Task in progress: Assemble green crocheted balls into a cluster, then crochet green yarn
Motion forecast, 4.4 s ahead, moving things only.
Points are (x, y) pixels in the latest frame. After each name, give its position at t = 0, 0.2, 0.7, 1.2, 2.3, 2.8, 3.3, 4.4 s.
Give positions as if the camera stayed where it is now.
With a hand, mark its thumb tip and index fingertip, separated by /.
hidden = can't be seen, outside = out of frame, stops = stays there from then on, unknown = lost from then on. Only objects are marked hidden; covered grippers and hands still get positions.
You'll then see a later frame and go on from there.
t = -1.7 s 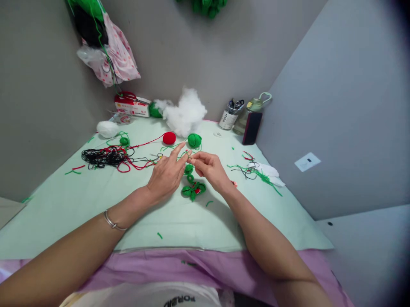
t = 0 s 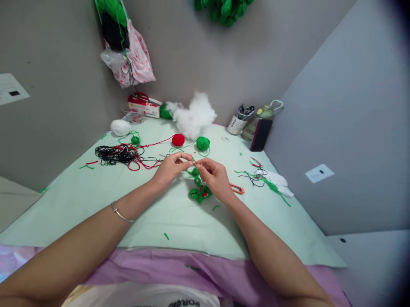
green crocheted ball cluster: (200, 193) (200, 193) (200, 193) (200, 193) (200, 193) (200, 193) (200, 193) (189, 172)
sewing needle with green yarn: (194, 162) (194, 162) (192, 161) (189, 160) (224, 151) (235, 147) (266, 135) hidden
left hand: (194, 163)/(192, 162) (195, 162)/(194, 162) (194, 161)/(192, 165) (190, 162)/(184, 164) (198, 174)/(196, 175) (204, 174)/(201, 181) (207, 184)/(203, 178) (195, 155)/(196, 162)
right hand: (197, 165)/(195, 170) (197, 167)/(194, 170) (197, 169)/(193, 170) (203, 165)/(200, 166) (225, 148)/(226, 151) (239, 141)/(239, 145) (260, 134)/(259, 142) (198, 173)/(198, 171)

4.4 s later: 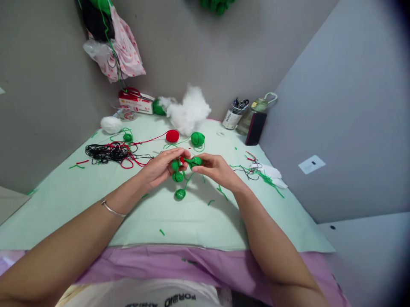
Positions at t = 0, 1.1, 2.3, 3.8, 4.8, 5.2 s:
green crocheted ball cluster: (183, 168) (191, 170) stops
sewing needle with green yarn: hidden hidden (209, 143) (199, 152) (195, 156) (194, 157)
left hand: (188, 150)/(189, 158) (195, 164)/(196, 169) (194, 162)/(197, 157) (193, 161)/(196, 156) (192, 163)/(195, 154) (191, 159)/(195, 153)
right hand: (192, 168)/(191, 167) (209, 146)/(207, 154) (208, 148)/(210, 151) (198, 154)/(197, 157) (196, 156)/(195, 159) (196, 156)/(195, 159)

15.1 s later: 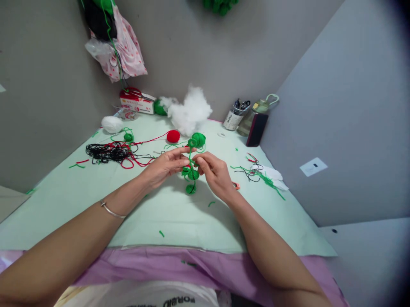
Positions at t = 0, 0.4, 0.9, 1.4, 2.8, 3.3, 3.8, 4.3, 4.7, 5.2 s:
green crocheted ball cluster: (191, 170) (190, 170) (187, 171) (188, 176) (188, 185) (186, 167) (184, 166) (186, 164) (183, 164) (189, 165)
sewing needle with green yarn: (193, 160) (192, 162) (192, 163) (192, 164) (228, 146) (220, 144) (196, 156) (196, 157) (192, 160) (194, 160)
left hand: (192, 162)/(195, 151) (192, 162)/(194, 154) (193, 169)/(196, 166) (194, 170)/(186, 160) (197, 173)/(196, 177) (189, 152)/(194, 156) (187, 148)/(191, 158) (185, 148)/(191, 157) (185, 147)/(189, 148) (190, 158)/(193, 152)
right hand: (199, 159)/(195, 165) (192, 161)/(195, 173) (201, 157)/(192, 152) (192, 166)/(189, 164) (227, 136)/(228, 146) (221, 143)/(222, 146) (201, 155)/(201, 158) (202, 157)/(198, 161) (196, 161)/(194, 164) (196, 161)/(196, 163)

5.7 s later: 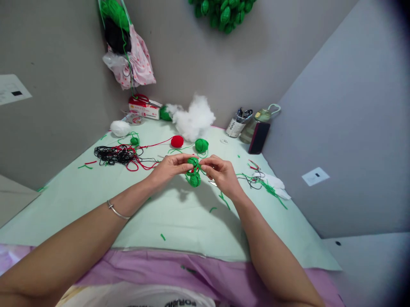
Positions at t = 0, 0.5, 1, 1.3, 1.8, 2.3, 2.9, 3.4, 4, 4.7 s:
green crocheted ball cluster: (193, 172) (198, 174) (194, 171) (191, 171) (187, 177) (188, 180) (185, 183) (185, 194) (180, 185) (179, 181)
sewing needle with green yarn: (199, 165) (199, 164) (200, 163) (200, 163) (200, 162) (209, 159) (210, 156) stops
left hand: (196, 166)/(198, 160) (196, 169)/(199, 164) (196, 163)/(196, 163) (193, 160)/(194, 161) (198, 165)/(197, 172) (199, 168)/(197, 175) (198, 172)/(192, 176) (202, 184)/(195, 188) (195, 173)/(190, 182) (194, 167)/(188, 177)
right hand: (201, 167)/(199, 167) (201, 168)/(202, 169) (199, 166)/(200, 163) (201, 164)/(201, 165) (201, 163)/(201, 164) (212, 155)/(210, 158) (213, 157)/(215, 160) (229, 147)/(234, 155) (213, 160)/(208, 159) (213, 159)/(211, 159)

